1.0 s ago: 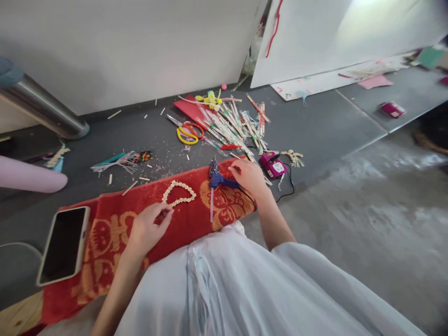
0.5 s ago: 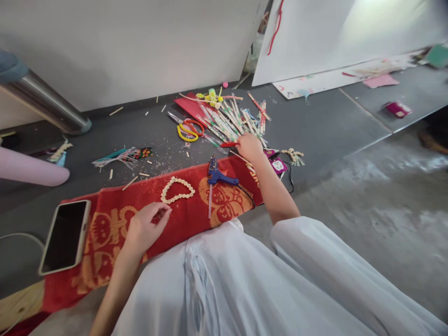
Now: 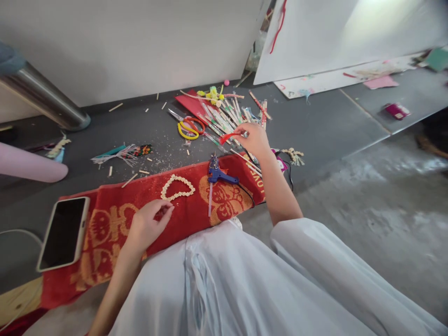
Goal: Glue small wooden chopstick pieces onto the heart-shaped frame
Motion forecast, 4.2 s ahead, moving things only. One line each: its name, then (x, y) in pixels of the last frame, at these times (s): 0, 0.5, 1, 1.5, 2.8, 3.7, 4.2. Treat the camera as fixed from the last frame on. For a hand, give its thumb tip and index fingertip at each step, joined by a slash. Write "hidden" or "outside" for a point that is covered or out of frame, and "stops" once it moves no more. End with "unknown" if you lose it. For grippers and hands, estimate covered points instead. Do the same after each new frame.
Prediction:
small red plastic tool: (230, 136) (216, 123) (205, 131) (185, 153) hidden (200, 147) (200, 147)
left hand: (170, 207)/(171, 209) (169, 208)/(170, 210) (165, 212)/(166, 214) (181, 170)/(180, 156) (210, 139)/(209, 136) (87, 213)/(94, 207) (91, 217)/(94, 212)
right hand: (234, 136)/(233, 135) (226, 120)/(227, 119) (209, 118)/(211, 117) (194, 145)/(189, 139) (238, 143)/(234, 139) (160, 181)/(160, 185) (164, 188)/(163, 192)

